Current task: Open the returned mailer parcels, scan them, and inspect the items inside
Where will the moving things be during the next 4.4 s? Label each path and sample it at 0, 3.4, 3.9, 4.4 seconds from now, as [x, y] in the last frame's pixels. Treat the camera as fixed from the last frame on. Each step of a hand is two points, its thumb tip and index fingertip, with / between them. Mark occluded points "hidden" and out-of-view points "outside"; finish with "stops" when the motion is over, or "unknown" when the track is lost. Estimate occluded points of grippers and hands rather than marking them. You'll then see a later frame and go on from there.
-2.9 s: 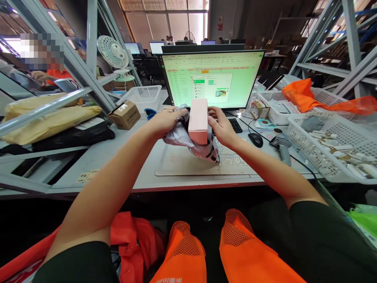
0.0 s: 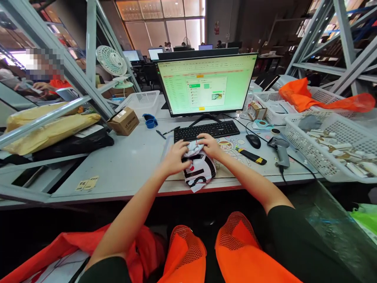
small white SF mailer bag: [198, 167] [262, 100] [261, 92] hidden
right hand: [200, 147]/[195, 146] [273, 96]/[273, 98] [272, 89]/[271, 92] unknown

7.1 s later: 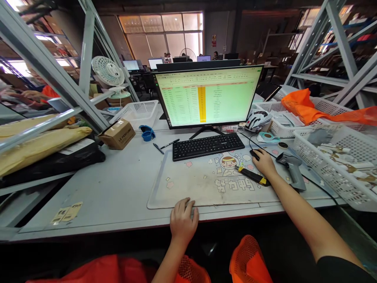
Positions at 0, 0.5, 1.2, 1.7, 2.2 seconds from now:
left hand: [193, 207]/[194, 202] [193, 206]/[195, 203] [125, 265]/[130, 254] outside unknown
right hand: [254, 156]/[253, 150] [242, 151]/[242, 146] [213, 178]/[210, 173] [203, 226]/[200, 214] [191, 237]/[189, 225]

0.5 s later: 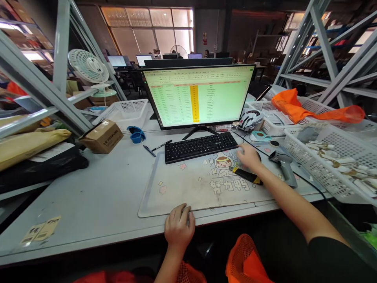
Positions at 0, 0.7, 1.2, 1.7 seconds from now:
left hand: [188, 211]/[190, 207] outside/[120, 270] outside unknown
right hand: [237, 150]/[236, 145] [208, 180]/[205, 175] [200, 231]/[196, 218] [188, 244]/[185, 232]

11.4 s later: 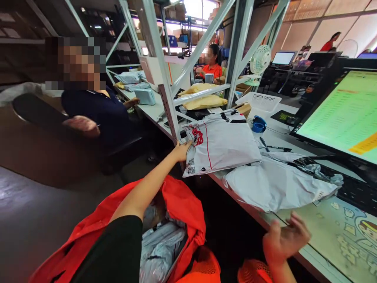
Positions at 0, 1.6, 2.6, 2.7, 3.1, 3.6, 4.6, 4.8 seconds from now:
large flat mailer with red print: [221, 144] [210, 147] stops
SF cardboard document envelope: hidden hidden [162, 255] [162, 255] [164, 246] [95, 136] outside outside
right hand: [270, 216]/[284, 211] [200, 173]/[203, 160] [204, 178]/[202, 170] [205, 183]/[202, 174] [221, 219]/[218, 213] [238, 248]/[230, 238] outside outside

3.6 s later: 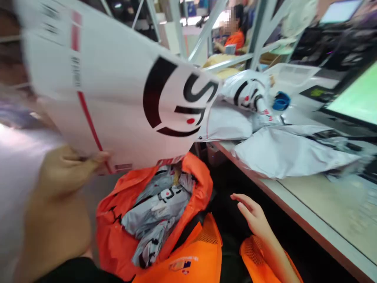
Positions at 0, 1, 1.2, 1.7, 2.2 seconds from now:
crumpled white mailer parcel: [292, 152] [292, 152] [285, 148] [303, 149] [283, 150]
SF cardboard document envelope: [127, 94] outside outside outside outside
left hand: [105, 151]/[110, 150] [281, 173]/[280, 162] [291, 184]/[295, 169] [325, 181]/[338, 168] [315, 182]/[323, 174]
right hand: [238, 202]/[232, 196] outside outside outside outside

